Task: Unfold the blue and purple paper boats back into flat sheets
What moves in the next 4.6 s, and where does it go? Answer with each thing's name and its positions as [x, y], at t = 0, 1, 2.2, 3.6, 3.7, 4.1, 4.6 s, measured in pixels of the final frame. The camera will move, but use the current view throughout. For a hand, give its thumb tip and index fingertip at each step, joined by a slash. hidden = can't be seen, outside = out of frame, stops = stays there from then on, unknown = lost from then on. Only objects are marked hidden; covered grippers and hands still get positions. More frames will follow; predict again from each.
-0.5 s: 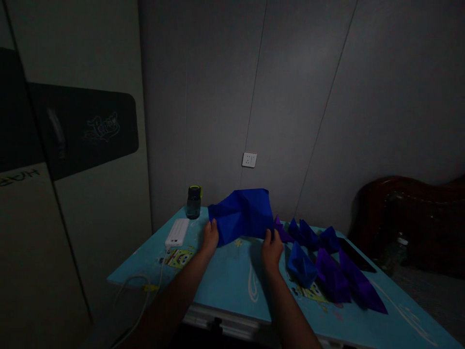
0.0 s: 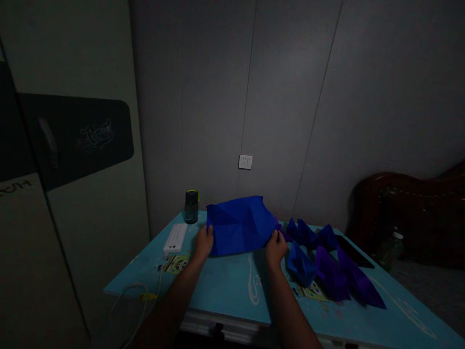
dark blue origami paper: [240, 226] [229, 249] [232, 260] [228, 259] [229, 258] [237, 258] [234, 258]
left hand: [212, 227]/[214, 227] [238, 263]/[239, 249] [239, 239]/[237, 231] [233, 240]/[233, 233] [233, 240]/[233, 233] [234, 240]/[233, 232] [235, 235]/[235, 228]
right hand: [277, 230]/[275, 229] [238, 247]/[244, 238] [229, 290]/[226, 272] [231, 250]/[236, 240] [227, 266]/[229, 253] [204, 310]/[199, 288] [255, 277]/[247, 268]

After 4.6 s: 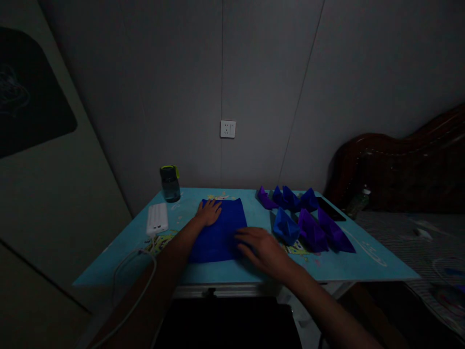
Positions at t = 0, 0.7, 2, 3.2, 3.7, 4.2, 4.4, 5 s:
dark blue origami paper: [220, 231] [197, 241] stops
light blue origami paper: [286, 227] [244, 194] [226, 208] [231, 212] [232, 212] [235, 207] [234, 206] [231, 218]
left hand: [221, 209]/[220, 202] [233, 216]/[235, 208] [221, 205]/[221, 199] [222, 206]/[226, 209] [223, 206]/[226, 209] [230, 214]/[229, 202] [229, 213]/[228, 202] unknown
right hand: [242, 248]/[234, 240] [247, 212]/[248, 212] [232, 217]/[233, 205] [240, 211]/[236, 211] [240, 210]/[237, 208] [238, 212]/[236, 206] [239, 210]/[237, 204] [244, 208]/[242, 200]

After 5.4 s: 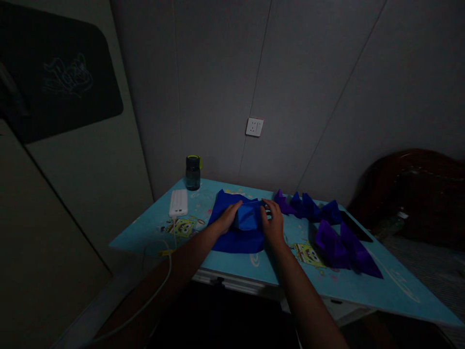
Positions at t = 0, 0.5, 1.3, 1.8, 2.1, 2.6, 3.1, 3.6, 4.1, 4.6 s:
light blue origami paper: [248, 216] [252, 224] [252, 225] [254, 223] [256, 223] [256, 222] [256, 221] [244, 199] stops
left hand: [242, 201]/[246, 205] [257, 231]/[256, 205] [256, 227]/[257, 211] [257, 224]/[259, 207] [257, 223]/[258, 206] [256, 220]/[258, 206] [253, 218]/[256, 202] [240, 203]/[236, 186] stops
right hand: [263, 208]/[261, 200] [261, 212]/[259, 200] [259, 209]/[261, 202] [263, 208]/[264, 207] [263, 208]/[263, 208] [265, 208]/[265, 209] [266, 207]/[265, 208] [248, 218]/[249, 215] [248, 217]/[247, 218] [258, 211]/[255, 213]

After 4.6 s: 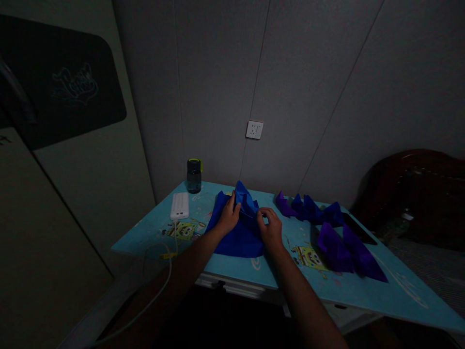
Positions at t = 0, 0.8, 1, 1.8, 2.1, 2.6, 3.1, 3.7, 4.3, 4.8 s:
light blue origami paper: [246, 202] [244, 203] [239, 203] [241, 204] [245, 209] [246, 209] [250, 216] [252, 213] [253, 212] [249, 211]
right hand: [259, 213]/[256, 215] [262, 213]/[258, 213] [255, 216]/[252, 216] [260, 211]/[257, 209] [247, 218]/[255, 202] [257, 216]/[253, 203] [262, 210]/[259, 206] stops

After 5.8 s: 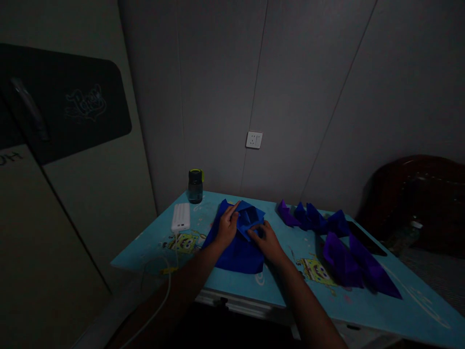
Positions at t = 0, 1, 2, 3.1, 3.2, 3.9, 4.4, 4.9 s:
light blue origami paper: [249, 220] [247, 212] [242, 212] [239, 217] [237, 216] [251, 225] [249, 229] [252, 231]
left hand: [237, 210]/[239, 202] [237, 211]/[237, 203] [243, 213]/[240, 211] [242, 219]/[231, 199] [242, 216]/[232, 199] [246, 217]/[243, 213] [243, 223]/[246, 223] [247, 225]/[250, 226]
right hand: [248, 230]/[249, 230] [256, 226]/[255, 226] [256, 225]/[254, 224] [250, 234]/[240, 227] [250, 232]/[237, 224] [262, 206]/[255, 203] [260, 210]/[262, 217] [252, 228]/[259, 216]

